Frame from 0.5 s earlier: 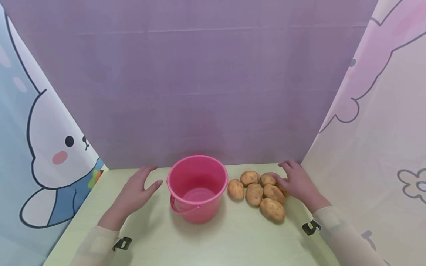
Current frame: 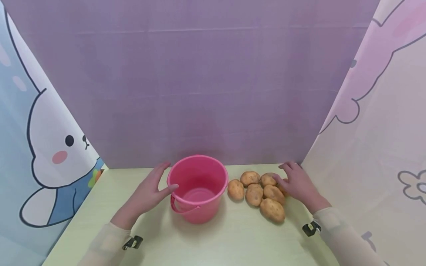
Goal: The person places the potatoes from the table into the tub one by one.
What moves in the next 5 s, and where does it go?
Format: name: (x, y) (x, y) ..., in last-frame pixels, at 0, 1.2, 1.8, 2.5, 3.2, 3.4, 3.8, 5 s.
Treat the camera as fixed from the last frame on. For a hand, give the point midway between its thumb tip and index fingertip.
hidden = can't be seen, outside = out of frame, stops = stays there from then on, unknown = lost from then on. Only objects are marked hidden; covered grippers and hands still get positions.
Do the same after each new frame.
small light-brown potato: (283, 189) (283, 189) (283, 189) (283, 189) (286, 185) (286, 185) (285, 184) (289, 179)
left hand: (173, 174) (184, 177) stops
right hand: (276, 172) (276, 174) (279, 177) (283, 180) (281, 182) (280, 181) (280, 181) (283, 177)

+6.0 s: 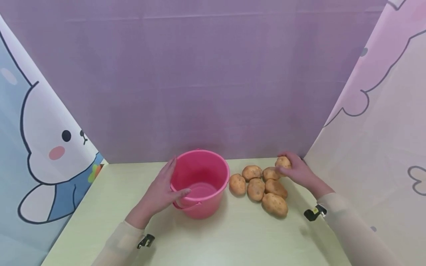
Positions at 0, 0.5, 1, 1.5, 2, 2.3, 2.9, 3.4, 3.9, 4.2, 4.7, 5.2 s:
small light-brown potato: (283, 166) (275, 161) (267, 158) (260, 155) (251, 152) (245, 151) (230, 151) (217, 153) (209, 158) (205, 161) (202, 162) (199, 164)
right hand: (277, 162) (268, 159) (260, 156) (252, 153) (242, 150) (237, 149) (221, 150) (208, 154) (200, 159) (196, 162) (193, 163) (190, 165)

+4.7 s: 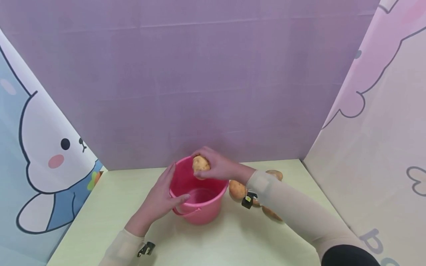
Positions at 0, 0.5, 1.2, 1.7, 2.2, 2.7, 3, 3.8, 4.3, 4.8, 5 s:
small light-brown potato: (201, 166) (198, 169) (197, 170) (197, 173) (196, 198) stops
right hand: (192, 167) (189, 170) (188, 172) (187, 172) (188, 172) (202, 163) (218, 160) (250, 176) (259, 184) (266, 192) (265, 195)

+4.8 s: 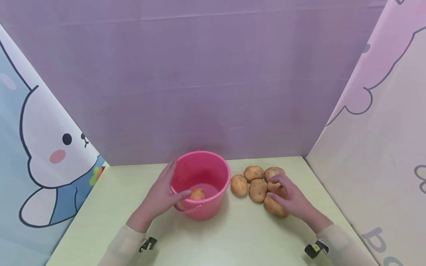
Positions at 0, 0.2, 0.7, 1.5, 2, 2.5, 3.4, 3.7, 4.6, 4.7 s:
large oblong brown potato: (276, 205) (276, 205) (276, 205) (273, 204) (272, 206) (272, 206) (270, 198) (267, 194) (261, 183) (260, 181)
right hand: (267, 190) (267, 193) (265, 198) (264, 204) (264, 207) (264, 207) (264, 200) (261, 197) (255, 184) (253, 182)

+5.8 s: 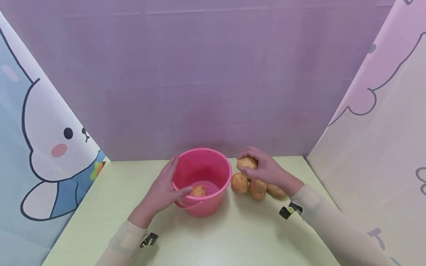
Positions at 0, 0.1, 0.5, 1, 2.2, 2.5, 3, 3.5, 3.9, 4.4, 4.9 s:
large oblong brown potato: (248, 164) (246, 162) (235, 155) (227, 153) (212, 152) (208, 152) (204, 153) (204, 157) (203, 158) (205, 181) (205, 181)
right hand: (237, 166) (236, 165) (225, 159) (217, 156) (202, 156) (198, 156) (195, 156) (195, 161) (195, 162) (194, 161) (197, 160)

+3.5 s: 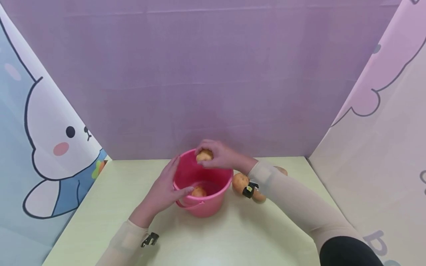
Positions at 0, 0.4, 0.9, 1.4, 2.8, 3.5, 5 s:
large oblong brown potato: (205, 157) (204, 158) (206, 181) stops
right hand: (196, 161) (196, 162) (195, 161) (199, 160) (264, 165) (274, 176) (273, 185)

